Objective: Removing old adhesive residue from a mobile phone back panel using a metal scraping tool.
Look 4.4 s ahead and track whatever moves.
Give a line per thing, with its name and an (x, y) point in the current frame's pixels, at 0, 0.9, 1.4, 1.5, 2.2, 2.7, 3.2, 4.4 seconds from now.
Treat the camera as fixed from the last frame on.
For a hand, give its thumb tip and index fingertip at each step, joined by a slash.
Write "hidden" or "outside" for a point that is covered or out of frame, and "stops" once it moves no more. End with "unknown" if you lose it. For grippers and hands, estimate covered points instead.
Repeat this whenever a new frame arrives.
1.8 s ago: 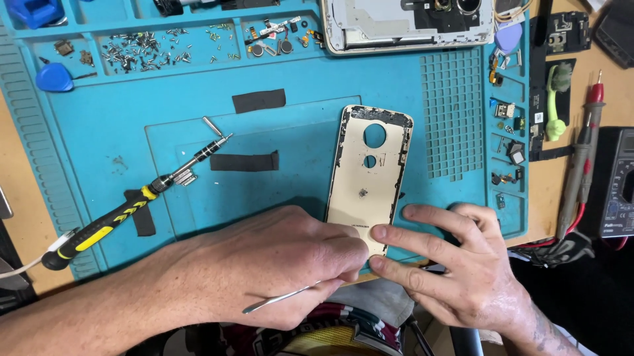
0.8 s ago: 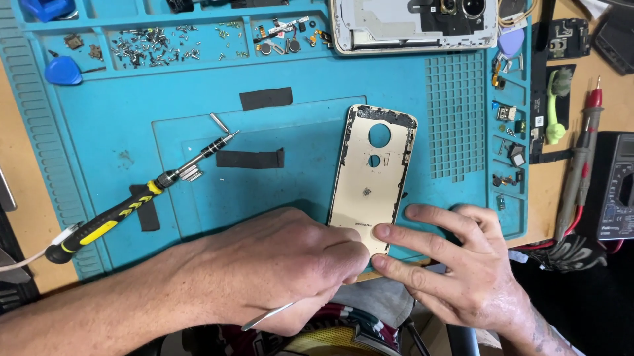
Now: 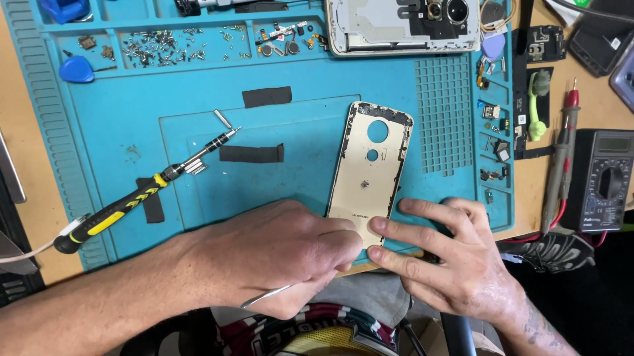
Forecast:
thin metal scraping tool: (296, 284) (295, 253) (289, 257) (291, 255) (288, 256) (289, 257) (296, 258) (300, 258)
left hand: (336, 261)/(330, 263) (327, 218)/(307, 229) (326, 202)/(299, 226) (330, 207)/(303, 224) (330, 218)/(314, 222) (327, 220)/(306, 228) (337, 224)/(308, 232) (338, 226)/(312, 237)
right hand: (399, 264)/(369, 251) (386, 267)/(361, 247) (382, 273)/(356, 243) (380, 270)/(354, 242) (385, 289)/(364, 258) (392, 291)/(359, 260) (401, 288)/(363, 261) (401, 285)/(366, 257)

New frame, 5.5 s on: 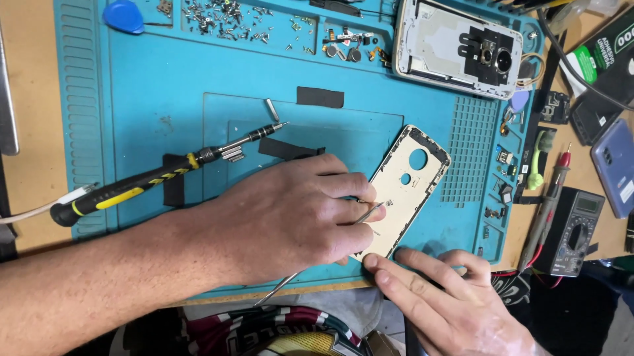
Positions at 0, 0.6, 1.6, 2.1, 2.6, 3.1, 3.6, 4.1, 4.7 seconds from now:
left hand: (366, 220)/(357, 223) (367, 219)/(351, 225) (374, 215)/(362, 219) (363, 218)/(340, 237) (369, 213)/(364, 215) (361, 215)/(340, 232) (367, 217)/(342, 235) (368, 222)/(349, 232) (371, 222)/(345, 236)
right hand: (407, 308)/(380, 269) (400, 299)/(374, 264) (381, 291)/(369, 252) (378, 289)/(366, 249) (387, 309)/(368, 253) (384, 285)/(366, 251) (383, 283)/(364, 251) (384, 291)/(365, 252) (381, 277)/(361, 251)

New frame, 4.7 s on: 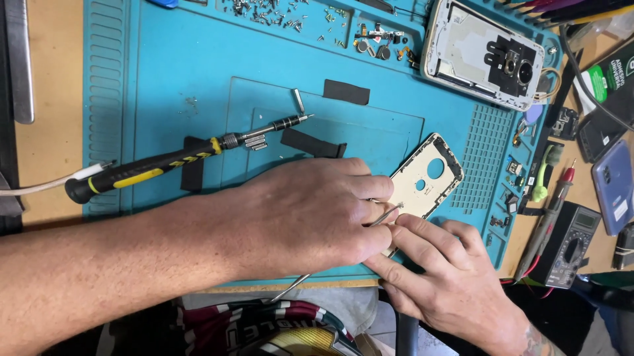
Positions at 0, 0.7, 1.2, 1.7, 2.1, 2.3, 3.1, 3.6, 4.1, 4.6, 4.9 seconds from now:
gold phone back panel: (407, 201) (404, 203) (405, 204) (408, 205) (409, 202) (409, 201) (409, 203) (411, 204) (430, 204) (420, 205) (428, 219)
thin metal scraping tool: (336, 253) (333, 248) (332, 245) (329, 242) (330, 241) (330, 240) (332, 241) (335, 237) (334, 192) (291, 168) (332, 185)
left hand: (382, 222)/(354, 235) (349, 232)/(355, 233) (338, 247)/(341, 237) (327, 256)/(343, 234) (332, 248)/(365, 223) (330, 249)/(366, 222) (330, 252)/(364, 221) (340, 243)/(350, 226) (455, 200)/(432, 191) (409, 134)/(428, 124) (400, 179)/(405, 174)
right hand: (385, 278)/(366, 251) (375, 277)/(357, 242) (359, 301)/(354, 233) (388, 304)/(369, 240) (374, 309)/(355, 234) (389, 314)/(368, 248) (377, 293)/(359, 239) (385, 286)/(371, 234) (415, 266)/(403, 259) (371, 254)/(397, 167) (371, 239)/(384, 211)

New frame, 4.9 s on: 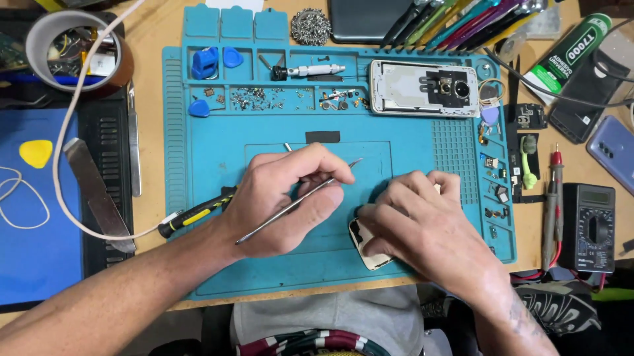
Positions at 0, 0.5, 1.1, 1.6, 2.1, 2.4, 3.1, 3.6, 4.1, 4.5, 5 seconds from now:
gold phone back panel: (398, 221) (417, 234) (369, 216) (369, 231) (383, 225) (390, 224) (390, 222) (383, 225) (381, 225) stops
thin metal scraping tool: (299, 201) (295, 204) (307, 190) (351, 248) (403, 235) (393, 232) (391, 224) (388, 226) (388, 224) (388, 225) (398, 235)
left hand: (338, 189)/(346, 186) (336, 189)/(340, 196) (343, 189)/(343, 171) (388, 238)/(390, 243) (421, 219)/(432, 223) (413, 211)/(407, 218) (415, 212)/(404, 213) (412, 214)/(402, 215) (415, 217)/(404, 216) (413, 212)/(403, 215) (422, 220)/(410, 225)
right hand: (358, 244)/(364, 221) (376, 250)/(394, 243) (432, 187)/(429, 174) (396, 262)/(430, 198) (387, 263)/(432, 181) (393, 245)/(435, 178) (389, 244)/(429, 179) (384, 245)/(422, 181) (387, 243)/(419, 182) (386, 243)/(417, 183) (388, 242)/(415, 186)

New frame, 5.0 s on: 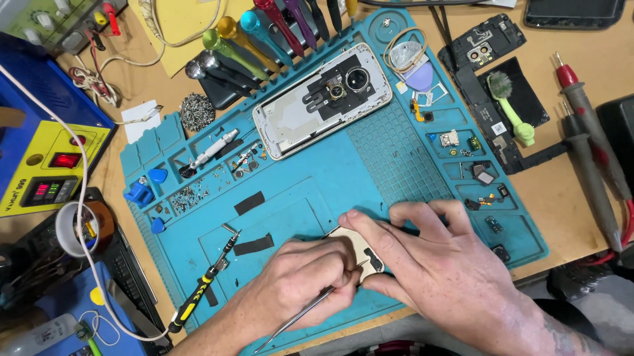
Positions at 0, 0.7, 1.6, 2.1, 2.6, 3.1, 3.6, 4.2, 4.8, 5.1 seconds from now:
left hand: (355, 266)/(325, 288) (350, 254)/(320, 278) (354, 256)/(323, 281) (355, 255)/(325, 279) (355, 256)/(328, 277) (355, 261)/(328, 284) (358, 259)/(328, 282) (358, 258)/(327, 283) (351, 256)/(321, 284) (345, 258)/(319, 284)

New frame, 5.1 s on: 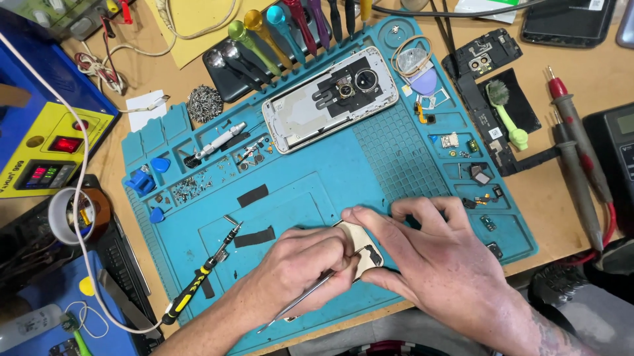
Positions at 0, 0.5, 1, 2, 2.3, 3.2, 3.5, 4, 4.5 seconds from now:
thin metal scraping tool: (311, 290) (311, 293) (312, 291) (313, 295) (315, 292) (310, 281) (308, 284) (304, 279) (251, 244)
left hand: (348, 249)/(324, 272) (352, 252)/(323, 273) (352, 250)/(324, 272) (347, 245)/(322, 272) (344, 239)/(322, 270) (342, 234)/(319, 259) (343, 235)/(321, 262) (338, 233)/(315, 260) (299, 217)/(281, 232)
right hand: (359, 274)/(356, 214) (361, 275)/(355, 212) (360, 275)/(355, 214) (360, 277)/(355, 215) (362, 276)/(357, 216) (362, 276)/(367, 202) (364, 276)/(372, 197) (362, 277)/(372, 197) (356, 285)/(350, 231)

